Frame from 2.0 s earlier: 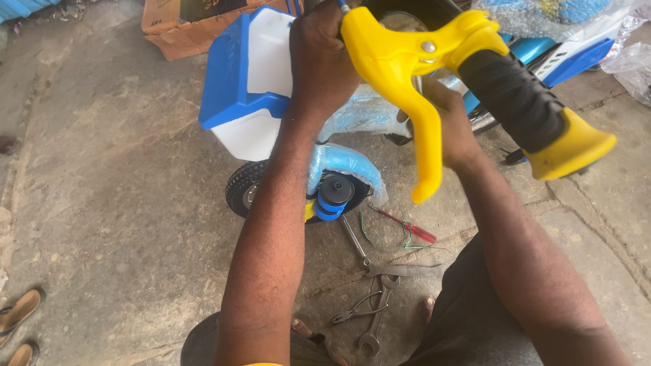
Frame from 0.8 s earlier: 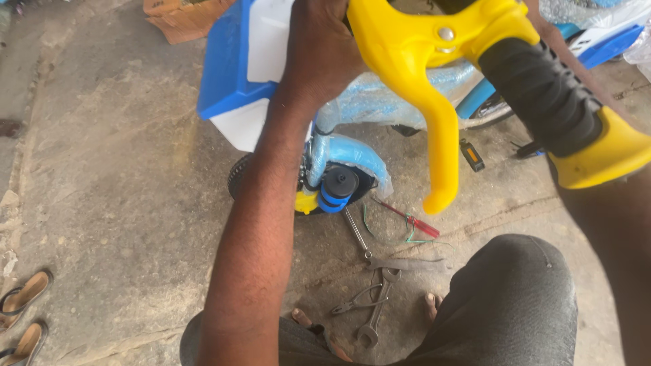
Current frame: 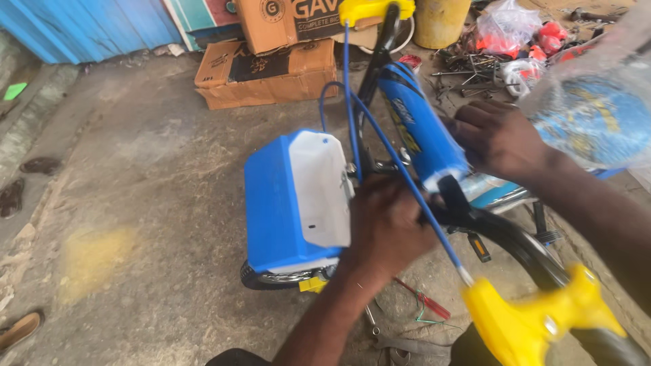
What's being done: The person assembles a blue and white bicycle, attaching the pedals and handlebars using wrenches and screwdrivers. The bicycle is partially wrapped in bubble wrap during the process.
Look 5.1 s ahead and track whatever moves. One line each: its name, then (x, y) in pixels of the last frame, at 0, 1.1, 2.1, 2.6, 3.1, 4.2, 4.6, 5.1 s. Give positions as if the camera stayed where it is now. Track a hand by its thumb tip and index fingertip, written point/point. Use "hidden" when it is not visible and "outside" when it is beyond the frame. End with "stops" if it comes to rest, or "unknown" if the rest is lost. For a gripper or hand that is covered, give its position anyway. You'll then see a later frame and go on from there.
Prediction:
blue and white children's bicycle: (463, 193) (441, 213) (433, 194) (434, 190) (434, 190) (430, 194) (438, 184) (435, 186)
slim silver combination wrench: hidden hidden hidden hidden hidden (407, 202) (390, 298) (364, 303)
left hand: (439, 207)/(431, 195) (464, 192)/(443, 180) (604, 284)/outside (625, 222)/(605, 207) (636, 224)/(595, 228) (569, 262)/(572, 243) (299, 245)/(289, 229) (311, 257)/(290, 230)
right hand: (464, 152)/(448, 127) (490, 166)/(491, 156) (456, 179)/(453, 175) (439, 181)/(437, 178) (461, 179)/(458, 179) (415, 223)/(424, 229) (410, 296)/(409, 291) (385, 206)/(393, 198)

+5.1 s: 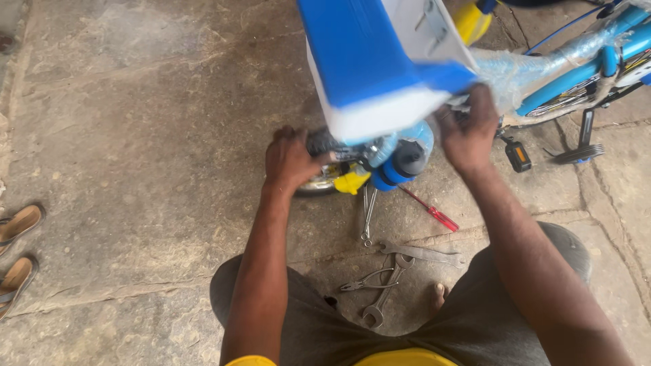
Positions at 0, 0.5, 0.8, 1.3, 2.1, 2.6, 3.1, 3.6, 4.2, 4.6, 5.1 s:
blue and white children's bicycle: (503, 79) (526, 81) (551, 86) (562, 88) (533, 79) (558, 70) (549, 75) (467, 102) (462, 87) (470, 81) (463, 93)
left hand: (331, 161)/(307, 129) (357, 173)/(336, 149) (356, 170)/(338, 151) (343, 161)/(323, 135) (335, 159)/(323, 128) (244, 229)/(229, 217) (249, 144)/(233, 132) (290, 156)/(263, 140) (319, 154)/(296, 124) (341, 161)/(317, 126) (337, 160)/(325, 143)
right hand: (434, 102)/(448, 92) (442, 60)/(454, 49) (442, 54)/(451, 44) (448, 93)/(448, 89) (465, 91)/(416, 86) (496, 63)/(446, 54) (481, 70)/(432, 65) (423, 85)/(384, 103) (439, 86)/(468, 48) (433, 93)/(455, 74) (380, 162)/(391, 148)

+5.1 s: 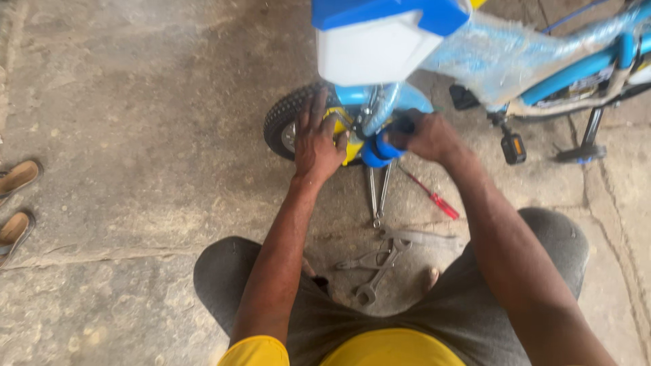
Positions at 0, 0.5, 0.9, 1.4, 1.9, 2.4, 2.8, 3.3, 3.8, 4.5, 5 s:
blue and white children's bicycle: (493, 59) (488, 55) (467, 46) (374, 71) (300, 79) (321, 84) (310, 96) stops
red-handled screwdriver: (433, 196) (433, 196) (433, 196) (433, 196) (433, 196) (433, 196) (433, 196) (433, 196) (433, 196) (433, 196) (369, 179)
metal pliers: (361, 262) (361, 262) (361, 262) (361, 262) (361, 262) (361, 262) (361, 262) (361, 262) (362, 248) (358, 171) (359, 161)
left hand: (345, 135)/(334, 117) (345, 135)/(335, 121) (296, 112)/(292, 98) (285, 120)/(276, 111) (358, 151)/(344, 136) (375, 143)/(359, 125) (362, 188)/(355, 178) (346, 189)/(345, 181) (349, 183)/(344, 170) (348, 181)/(350, 174) (354, 176)/(351, 165)
right hand: (389, 139)/(401, 127) (479, 58)/(503, 10) (448, 53)/(477, 24) (365, 64)/(377, 34) (353, 76)/(355, 60) (387, 76)/(392, 68) (376, 151)/(372, 141) (336, 249)/(334, 237) (340, 226)/(339, 220) (402, 181)/(410, 176) (374, 190)/(381, 164)

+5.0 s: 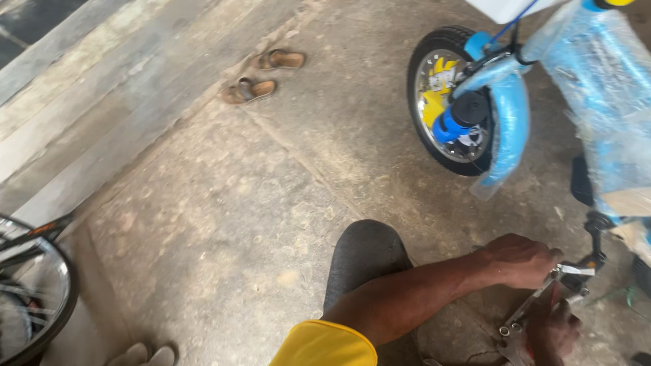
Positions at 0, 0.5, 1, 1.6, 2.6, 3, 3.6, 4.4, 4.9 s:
red-handled screwdriver: (556, 295) (556, 295) (556, 296) (550, 292) (537, 288) (538, 286) (531, 262) (532, 259) (534, 265)
slim silver combination wrench: (527, 304) (523, 290) (517, 273) (501, 263) (500, 262) (500, 262) (498, 250) (500, 236) (508, 237)
slim silver combination wrench: (538, 306) (539, 296) (540, 281) (520, 274) (519, 273) (519, 271) (516, 251) (517, 238) (527, 241)
metal pliers: (566, 269) (546, 245) (506, 272) (492, 267) (499, 274) hidden hidden hidden hidden
long flat steel wrench: outside outside outside outside (519, 352) (505, 349) stops
left hand: (542, 275)/(546, 262) (527, 260)/(528, 254) (551, 274)/(531, 257) (521, 236)/(516, 237) (538, 246)/(524, 242) (538, 247)/(520, 241) (531, 238)/(517, 232) (529, 222)/(515, 209) (538, 227)/(520, 222)
right hand: (534, 303)/(571, 289) (521, 302)/(530, 295) (508, 266)/(504, 265) (537, 280)/(531, 273) (516, 358)/(513, 354) (556, 270)/(556, 273) (610, 206)/(624, 215) (427, 359)/outside (584, 260)/(582, 260)

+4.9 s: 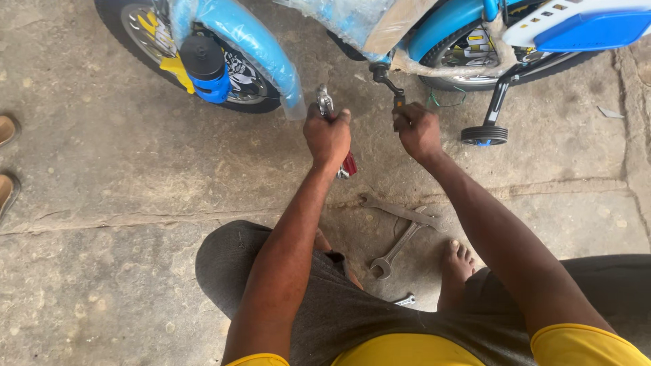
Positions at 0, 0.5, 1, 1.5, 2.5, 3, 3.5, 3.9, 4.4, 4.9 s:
red-handled screwdriver: (348, 161) (354, 163) (349, 167) (353, 163) (362, 171) (362, 189) (385, 180) (411, 186) (399, 195) hidden
slim silver combination wrench: (334, 137) (342, 137) (339, 142) (344, 147) (345, 164) (348, 169) (375, 155) (396, 170) (380, 187) hidden
slim silver combination wrench: (337, 138) (344, 138) (341, 143) (346, 148) (351, 166) (351, 170) (379, 156) (399, 171) (384, 187) hidden
large open-ended steel wrench: (401, 243) (397, 248) (393, 240) (407, 210) (403, 171) (387, 186) (418, 188) (445, 186) (414, 163) (416, 236)
long flat steel wrench: (401, 211) (401, 211) (401, 211) (409, 209) (404, 166) (387, 182) (418, 183) (443, 185) (418, 160) (422, 228)
left hand: (345, 110)/(332, 117) (354, 114)/(345, 116) (353, 116)/(339, 122) (358, 117)/(345, 125) (352, 109)/(350, 130) (371, 125)/(363, 130) (400, 105)/(392, 101) (419, 120)/(411, 110) (393, 149)/(384, 151) (397, 215)/(388, 221)
right hand: (385, 109)/(386, 109) (391, 249)/(376, 240) (382, 237)/(365, 229) (380, 206)/(390, 194) (382, 150)/(383, 149) (366, 153)/(363, 149) (399, 144)/(402, 134) (446, 166)/(438, 171) (414, 290)/(415, 288) outside/(432, 359)

